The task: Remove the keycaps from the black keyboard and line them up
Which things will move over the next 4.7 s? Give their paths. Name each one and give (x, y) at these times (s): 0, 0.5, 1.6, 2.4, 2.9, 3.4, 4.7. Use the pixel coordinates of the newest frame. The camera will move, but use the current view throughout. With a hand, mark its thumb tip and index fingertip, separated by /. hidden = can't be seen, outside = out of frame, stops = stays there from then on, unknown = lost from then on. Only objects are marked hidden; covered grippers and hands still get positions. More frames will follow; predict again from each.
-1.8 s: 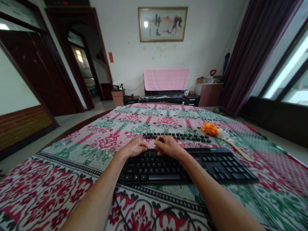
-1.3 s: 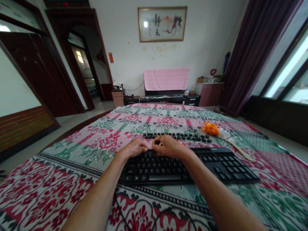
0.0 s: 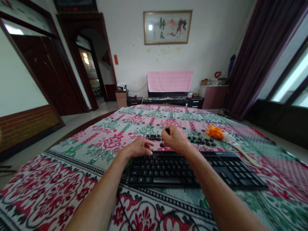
black wire keycap puller: (167, 131) (164, 135) (167, 137) (167, 139) (166, 140) (166, 140) (160, 142)
black keycap: (162, 144) (157, 145) hidden (146, 139) (146, 138) (147, 138) hidden
left hand: (152, 153)/(156, 148) (158, 148)/(159, 148) (149, 146)/(151, 146) (144, 140)/(147, 140) (145, 140)/(146, 138) (145, 139)/(147, 138) (144, 150)/(144, 154)
right hand: (163, 133)/(163, 138) (161, 135)/(160, 138) (162, 137)/(161, 139) (163, 140)/(162, 142) (163, 140)/(162, 142) (163, 141)/(162, 143) (157, 145)/(155, 149)

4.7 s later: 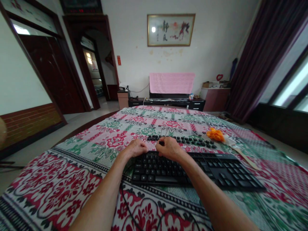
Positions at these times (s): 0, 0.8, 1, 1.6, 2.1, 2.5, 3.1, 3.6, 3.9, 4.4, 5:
black wire keycap puller: (162, 142) (157, 145) (160, 146) (156, 146) (159, 144) (156, 140) (169, 139) stops
left hand: (146, 150)/(146, 153) (149, 154)/(148, 158) (149, 151)/(145, 157) (148, 151)/(145, 155) (149, 151)/(144, 155) (148, 151)/(144, 155) (163, 159)/(163, 157) (147, 143)/(147, 145) (143, 145)/(145, 142) (144, 147)/(146, 146) (144, 140)/(145, 138)
right hand: (159, 145)/(158, 149) (155, 148)/(154, 151) (156, 150)/(156, 152) (156, 150)/(155, 154) (156, 148)/(154, 151) (155, 145)/(154, 149) (167, 140)/(165, 144) stops

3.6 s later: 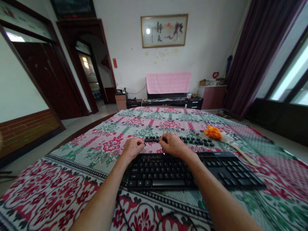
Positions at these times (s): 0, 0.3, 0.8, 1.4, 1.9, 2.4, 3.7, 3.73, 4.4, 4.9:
black wire keycap puller: (165, 139) (164, 139) (164, 139) (164, 139) (164, 140) (163, 139) (157, 146) (156, 146) (152, 149) (152, 148)
left hand: (144, 145)/(144, 147) (140, 147)/(142, 144) (141, 149)/(143, 148) (141, 141)/(143, 139) (141, 141)/(143, 138) (140, 140)/(142, 137) (141, 154)/(140, 156) (141, 153)/(140, 156) (142, 155)/(139, 159) (143, 155)/(136, 159)
right hand: (162, 141)/(161, 144) (161, 140)/(160, 143) (161, 141)/(160, 144) (161, 140)/(161, 144) (161, 140)/(161, 144) (159, 140)/(158, 143) (152, 150)/(150, 152) (152, 151)/(150, 152) (147, 152)/(147, 156) (147, 150)/(148, 156)

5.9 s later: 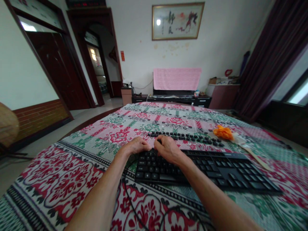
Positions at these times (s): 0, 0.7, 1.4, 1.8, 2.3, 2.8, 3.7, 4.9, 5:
black wire keycap puller: (159, 141) (151, 144) (152, 145) (162, 140) (158, 141) (161, 138) (160, 140) (155, 142) (155, 142)
left hand: (150, 149)/(144, 152) (148, 149)/(144, 151) (149, 149)/(142, 151) (150, 149)/(144, 153) (149, 149)/(143, 151) (151, 149)/(144, 153) (150, 149)/(143, 151) (159, 149)/(158, 150) (159, 148)/(157, 150)
right hand: (157, 142)/(156, 147) (151, 148)/(152, 151) (152, 147)/(152, 151) (157, 141)/(157, 144) (155, 146)/(153, 150) (154, 143)/(156, 145) (157, 143)/(157, 145) (166, 143)/(161, 140) (169, 146)/(164, 144)

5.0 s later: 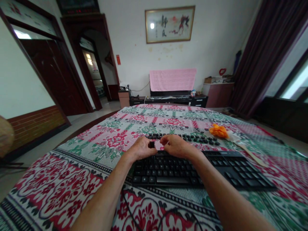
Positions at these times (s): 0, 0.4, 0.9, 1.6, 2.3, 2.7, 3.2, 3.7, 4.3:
black wire keycap puller: (152, 144) (153, 145) (152, 145) (138, 134) (146, 132) (145, 136) (134, 133) (133, 136) (133, 136)
black keycap: hidden hidden hidden (144, 144) (154, 143) (155, 146) (162, 141) (158, 144) (158, 145)
left hand: (155, 150)/(153, 152) (155, 152)/(153, 153) (153, 152)/(154, 150) (145, 140)/(144, 138) (155, 139)/(152, 138) (156, 142)/(151, 141) (145, 136)/(143, 137) (141, 140)/(139, 140) (141, 140)/(139, 140)
right hand: (165, 148)/(160, 146) (164, 177)/(159, 152) (165, 188)/(159, 153) (166, 191)/(159, 151) (155, 145)/(154, 144) (155, 148)/(154, 149) (163, 143)/(160, 141) (161, 146)/(158, 147) (162, 145)/(160, 148)

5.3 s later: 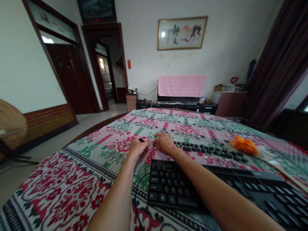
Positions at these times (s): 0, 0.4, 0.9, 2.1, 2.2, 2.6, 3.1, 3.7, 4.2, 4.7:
black wire keycap puller: (141, 140) (142, 140) (147, 139) (160, 154) (162, 155) (165, 158) (158, 154) (164, 150) (145, 135) (159, 140)
black keycap: hidden hidden hidden hidden hidden hidden hidden hidden (149, 146) (168, 153)
left hand: (149, 144)/(147, 144) (149, 144)/(148, 144) (157, 147)/(155, 146) (166, 162)/(164, 160) (166, 163)/(164, 161) (164, 164)/(166, 158) (162, 164)/(162, 157) (165, 159)/(167, 154) (151, 142)/(149, 139) (168, 149)/(165, 143)
right hand: (157, 145)/(155, 145) (157, 145)/(155, 143) (170, 150)/(168, 153) (173, 161)/(173, 166) (173, 161)/(173, 166) (174, 161)/(173, 166) (173, 161)/(173, 167) (173, 162)/(173, 166) (173, 161)/(173, 166) (172, 156)/(168, 152)

